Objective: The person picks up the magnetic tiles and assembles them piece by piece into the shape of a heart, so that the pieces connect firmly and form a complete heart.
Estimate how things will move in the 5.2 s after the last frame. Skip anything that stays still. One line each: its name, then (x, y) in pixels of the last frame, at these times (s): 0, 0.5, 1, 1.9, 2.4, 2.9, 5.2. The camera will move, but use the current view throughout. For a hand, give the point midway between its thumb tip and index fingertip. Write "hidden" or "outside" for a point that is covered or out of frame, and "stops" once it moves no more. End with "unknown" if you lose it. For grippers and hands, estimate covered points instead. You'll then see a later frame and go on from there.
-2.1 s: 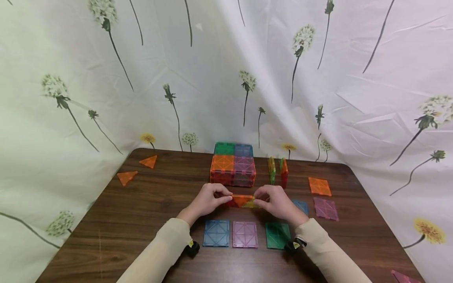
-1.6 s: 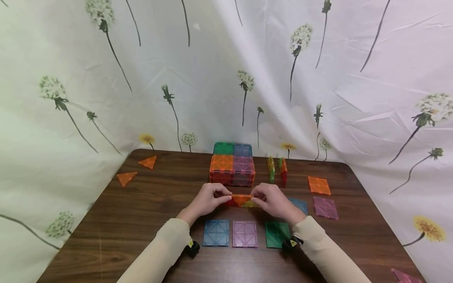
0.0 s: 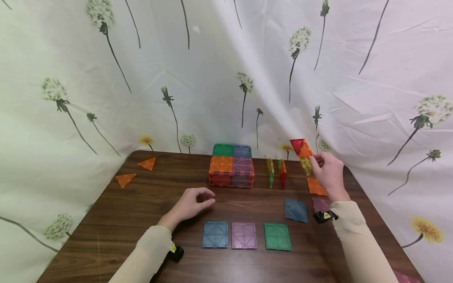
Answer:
red, orange and yellow tile strip: (304, 153) (294, 173) stops
purple triangle tile: (404, 278) (404, 278) (404, 278) (404, 278) hidden hidden (393, 269)
left hand: (206, 198) (206, 201) (206, 202) (197, 197) (153, 177) (127, 175) (126, 182)
right hand: (302, 158) (290, 174) (288, 177) (289, 178) (310, 192) (336, 219) (376, 270)

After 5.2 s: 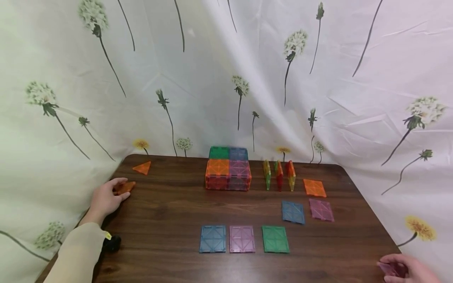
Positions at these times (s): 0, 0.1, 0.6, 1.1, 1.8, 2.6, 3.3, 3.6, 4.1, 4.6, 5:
orange triangle tile: (125, 187) (125, 187) (125, 186) (136, 189) (180, 191) (220, 196) (229, 201) stops
purple triangle tile: (390, 269) (390, 269) (380, 257) (349, 222) (275, 205) (238, 204) stops
left hand: (121, 186) (121, 186) (122, 186) (135, 190) (177, 189) (215, 196) (222, 198) (220, 198) (175, 174) (137, 168) (134, 169)
right hand: (373, 270) (373, 271) (360, 256) (330, 220) (269, 199) (233, 200) (225, 200) stops

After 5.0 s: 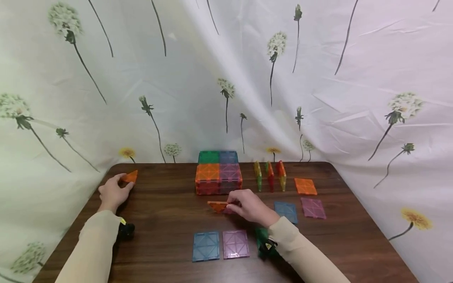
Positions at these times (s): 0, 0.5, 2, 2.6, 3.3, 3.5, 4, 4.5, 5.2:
orange triangle tile: (131, 177) (132, 179) (192, 200) (208, 209) (209, 209) (209, 209) (209, 209) (210, 210) (213, 209)
left hand: (120, 178) (123, 181) (182, 199) (194, 206) (198, 203) (198, 204) (199, 204) (192, 218) (194, 240)

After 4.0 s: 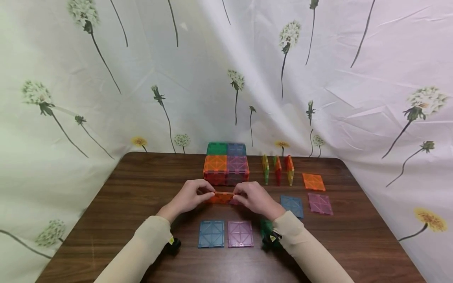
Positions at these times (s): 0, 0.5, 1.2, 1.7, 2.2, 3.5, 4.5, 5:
blue square tile: (212, 233) (212, 233) (208, 230) (202, 207) (210, 203) (210, 204) (214, 202) (214, 202)
left hand: (206, 194) (199, 207) (201, 228) (194, 205) (202, 202) (206, 203) stops

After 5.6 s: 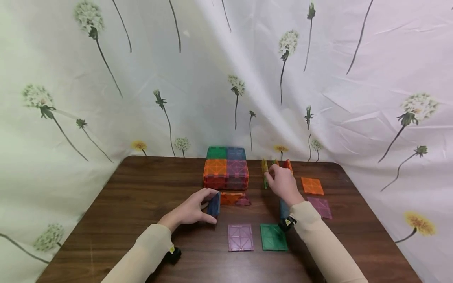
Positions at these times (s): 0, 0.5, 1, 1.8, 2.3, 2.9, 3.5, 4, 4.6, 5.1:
yellow and green tile strip: (265, 173) (265, 172) (263, 170) (263, 168) (252, 191) (244, 209) (239, 210) (236, 209) (236, 212) (235, 213)
right hand: (257, 174) (257, 175) (259, 173) (264, 172) (258, 192) (245, 207) (238, 209) (234, 209) stops

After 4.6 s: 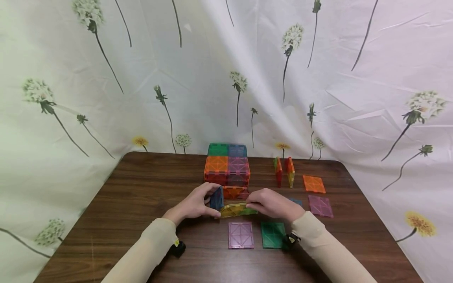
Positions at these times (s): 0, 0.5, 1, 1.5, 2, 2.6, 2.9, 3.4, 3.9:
blue square tile: (297, 203) (297, 203) (297, 203) (297, 203) (290, 208) (280, 203) (269, 202) (258, 201) (252, 201)
right hand: (237, 208) (235, 210) (239, 210) (260, 201) (276, 208) (266, 200) (256, 198) (247, 198) (242, 197)

